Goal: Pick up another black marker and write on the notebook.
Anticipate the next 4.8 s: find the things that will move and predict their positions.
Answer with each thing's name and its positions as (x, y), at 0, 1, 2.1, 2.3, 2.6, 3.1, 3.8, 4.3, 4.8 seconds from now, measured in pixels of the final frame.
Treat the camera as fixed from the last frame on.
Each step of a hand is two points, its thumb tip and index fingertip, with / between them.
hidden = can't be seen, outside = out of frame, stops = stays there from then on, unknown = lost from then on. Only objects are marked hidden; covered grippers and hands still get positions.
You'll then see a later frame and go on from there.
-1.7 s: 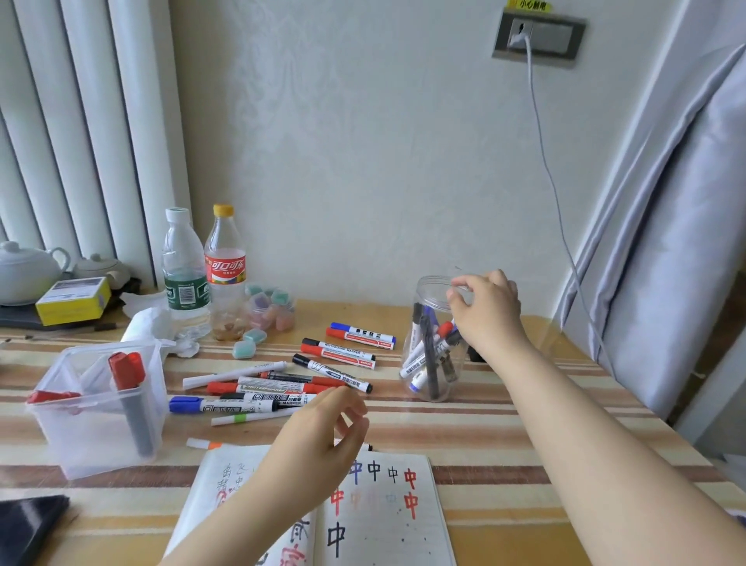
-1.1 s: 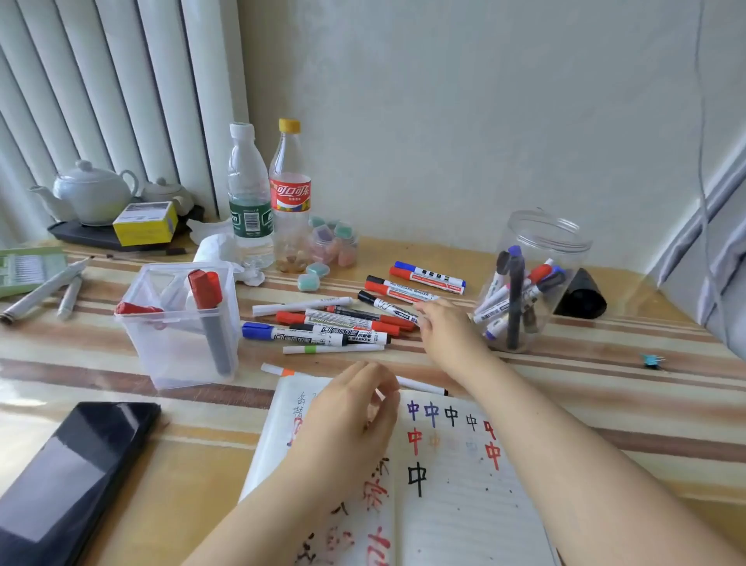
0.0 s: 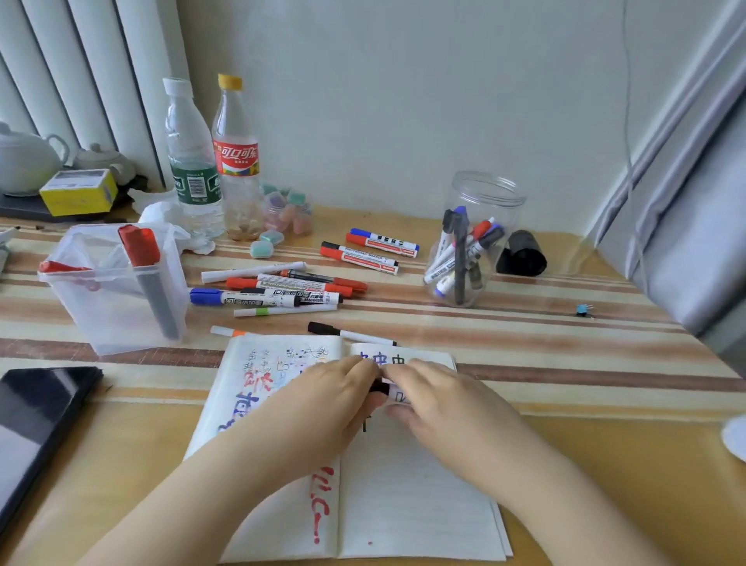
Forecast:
thick white marker with black cap: (396, 392) (505, 417) (468, 354) (478, 398) (465, 404) (454, 414) (466, 413) (466, 410) (474, 410)
black marker cap: (379, 386) (372, 404) (386, 462) (379, 475) (374, 488) (371, 486) (369, 482) (369, 481) (355, 440)
left hand: (384, 390)/(364, 400) (397, 404)/(376, 410) (408, 455)/(403, 438) (386, 482)/(380, 457) (378, 499)/(374, 476) (384, 489)/(387, 464) (382, 484)/(386, 459) (381, 495)/(386, 460) (376, 454)/(372, 439)
right hand: (384, 402)/(382, 383) (410, 428)/(401, 410) (422, 380)/(408, 364) (399, 369)/(410, 392) (399, 379)/(413, 408) (399, 395)/(426, 414) (414, 401)/(437, 421) (411, 390)/(434, 414) (408, 393)/(439, 422)

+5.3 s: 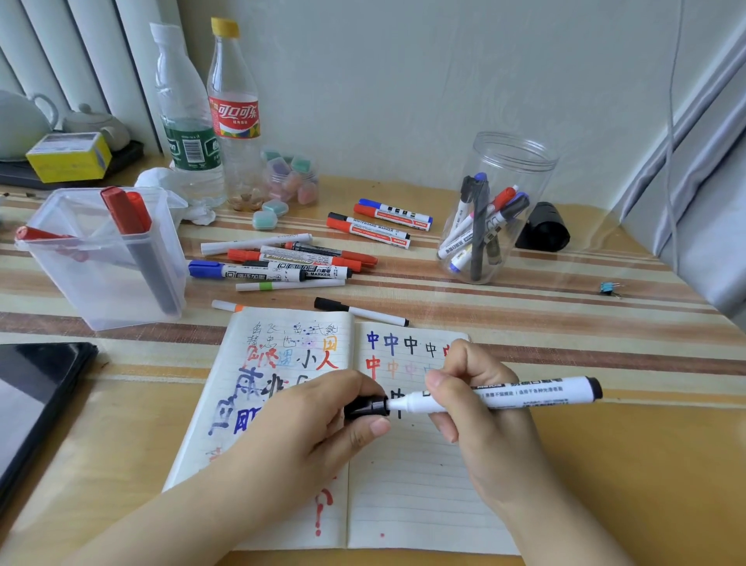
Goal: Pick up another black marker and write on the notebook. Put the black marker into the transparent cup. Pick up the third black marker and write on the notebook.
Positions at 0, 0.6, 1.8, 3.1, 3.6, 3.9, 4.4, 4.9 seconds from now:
thick white marker with black cap: (499, 396) (474, 392) (534, 143) (493, 188) stops
thin white marker with black cap: (361, 313) (361, 313) (361, 313) (370, 298) (402, 368) (403, 372) (480, 386) (483, 378)
black marker cap: (367, 407) (369, 414) (586, 106) hidden hidden hidden hidden hidden
slim black marker cap: (331, 305) (331, 305) (331, 305) (350, 303) (397, 367) (398, 372) (388, 394) (439, 467)
left hand: (396, 430)/(390, 398) (400, 422)/(394, 418) (428, 299)/(439, 317) (350, 318)/(346, 289) (408, 376)/(376, 391) (409, 375)/(381, 375) (410, 394)/(402, 384) (437, 469)/(404, 467)
right hand: (433, 382)/(458, 410) (396, 391)/(421, 417) (574, 102)/(567, 120) (369, 293)/(374, 291) (413, 392)/(416, 390) (423, 373)/(404, 360) (458, 353)/(449, 350) (463, 341)/(442, 373)

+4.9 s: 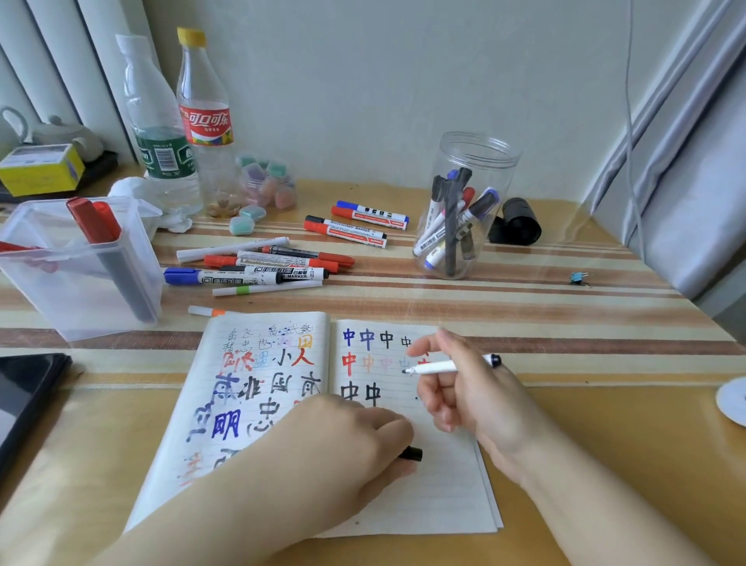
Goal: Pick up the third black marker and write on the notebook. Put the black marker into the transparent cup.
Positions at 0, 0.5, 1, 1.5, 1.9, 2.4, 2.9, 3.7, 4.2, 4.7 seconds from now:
thin white marker with black cap: (448, 366) (438, 390) (438, 394) (441, 396) (440, 389) (459, 382) (437, 370) (411, 377) (354, 356) (524, 155)
slim black marker cap: (410, 454) (402, 452) (400, 454) (399, 453) (398, 452) (354, 376) (354, 378) (352, 388) (322, 374) (573, 148)
left hand: (408, 456)/(378, 457) (402, 446)/(382, 453) (395, 450)/(375, 453) (395, 451)/(379, 450) (394, 453)/(379, 450) (369, 384)/(373, 377) (369, 384)/(374, 385) (377, 390)/(368, 401) (356, 361)/(329, 374) (380, 361)/(372, 369)
right hand: (431, 333)/(412, 365) (402, 374)/(428, 393) (404, 378)/(431, 395) (408, 382)/(435, 400) (408, 370)/(434, 393) (427, 352)/(454, 387) (404, 350)/(433, 379) (374, 365)/(410, 391) (372, 373)/(379, 304) (532, 160)/(527, 157)

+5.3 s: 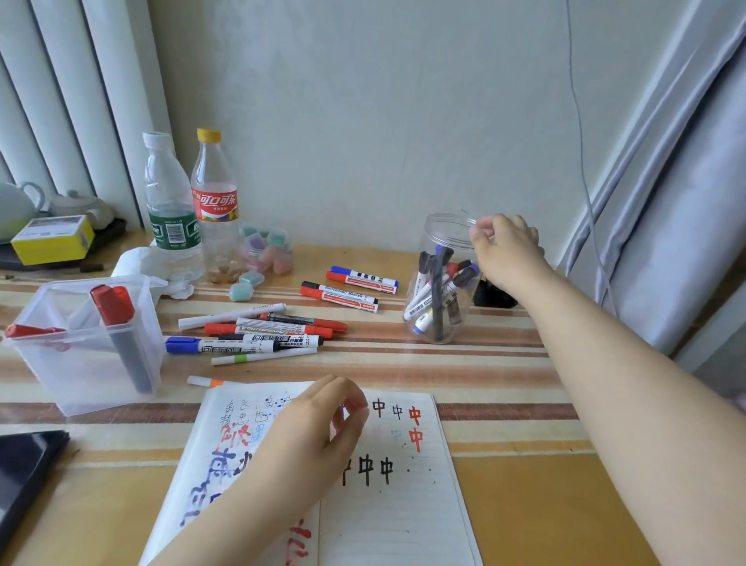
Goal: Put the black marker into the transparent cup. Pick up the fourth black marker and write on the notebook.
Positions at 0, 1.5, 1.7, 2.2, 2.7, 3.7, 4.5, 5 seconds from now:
black whiteboard marker with barcode: (289, 341) (389, 431) (395, 450) (370, 461) (465, 449) (475, 458) (490, 457) (493, 456)
black marker cap: hidden hidden hidden (365, 463) (414, 524) (413, 541) stops
left hand: (364, 410)/(366, 421) (357, 431)/(341, 442) (380, 460)/(348, 468) (392, 478)/(360, 473) (425, 535)/(402, 520) (424, 552)/(397, 541) (427, 555)/(406, 532) (424, 551)/(403, 529)
right hand: (474, 226)/(478, 226) (400, 425)/(396, 408) (389, 477)/(392, 447) (376, 475)/(367, 412) (437, 428)/(411, 426) (421, 441)/(448, 467) (440, 446)/(466, 471) (439, 445)/(467, 471)

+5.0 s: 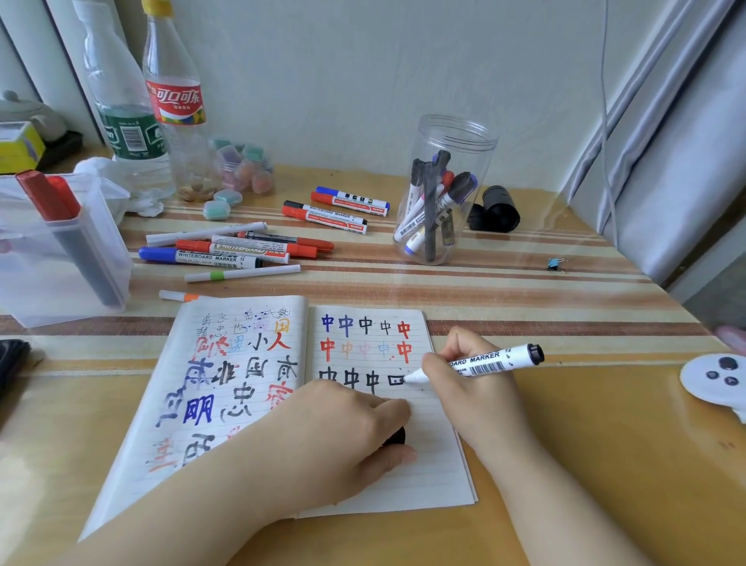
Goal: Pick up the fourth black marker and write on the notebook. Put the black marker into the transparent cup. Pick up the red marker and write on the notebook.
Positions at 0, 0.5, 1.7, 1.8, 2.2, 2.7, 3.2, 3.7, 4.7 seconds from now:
black whiteboard marker with barcode: (481, 364) (477, 367) (473, 357) (460, 341) (373, 348) (523, 57) hidden hidden hidden
red and white marker: (324, 221) (324, 221) (324, 221) (324, 221) (324, 221) (324, 221) (324, 221) (324, 221) (340, 297)
black marker cap: (396, 436) (395, 436) (390, 370) (386, 361) (357, 348) (574, 16) hidden hidden hidden
red marker cap: (294, 211) (294, 211) (294, 211) (294, 211) (294, 211) (294, 211) (294, 211) (294, 211) (313, 299)
left hand: (407, 446)/(388, 430) (412, 448)/(389, 435) (407, 375)/(400, 386) (409, 367)/(399, 377) (383, 353)/(369, 357) (392, 281)/(402, 272) (388, 294)/(402, 288) (304, 302)/(314, 301) (318, 303)/(312, 278)
right hand: (427, 354)/(455, 375) (425, 366)/(454, 382) (411, 347)/(433, 374) (406, 340)/(417, 369) (373, 366)/(358, 328) (544, 27)/(540, 54) (485, 128)/(478, 142) (343, 231)/(330, 214) (338, 295)/(336, 275)

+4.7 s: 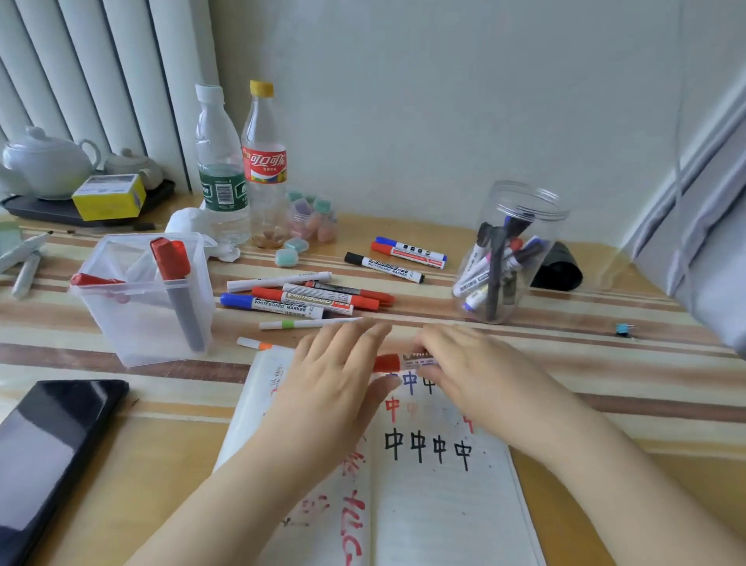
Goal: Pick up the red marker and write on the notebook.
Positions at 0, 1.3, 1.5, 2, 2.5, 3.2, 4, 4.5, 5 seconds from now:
red and white marker: (410, 362) (538, 446) (544, 461) (580, 437) (562, 450) (566, 446) (565, 449) (586, 478) (505, 475)
red marker cap: (386, 363) (393, 445) (397, 537) (407, 546) (399, 542) (399, 542) (397, 541) (389, 511) (380, 521)
left hand: (395, 371)/(385, 342) (418, 452)/(411, 430) (410, 557)/(404, 521) (415, 558)/(405, 527) (418, 561)/(422, 524) outside/(418, 528) (418, 563)/(413, 523) (421, 527)/(415, 496) (420, 514)/(417, 502)
right hand: (411, 361)/(408, 340) (501, 416)/(484, 408) (475, 450)/(479, 446) (506, 413)/(522, 445) (500, 427)/(537, 463) (511, 434)/(542, 464) (504, 429)/(537, 461) (503, 446)/(534, 485) (425, 465)/(448, 494)

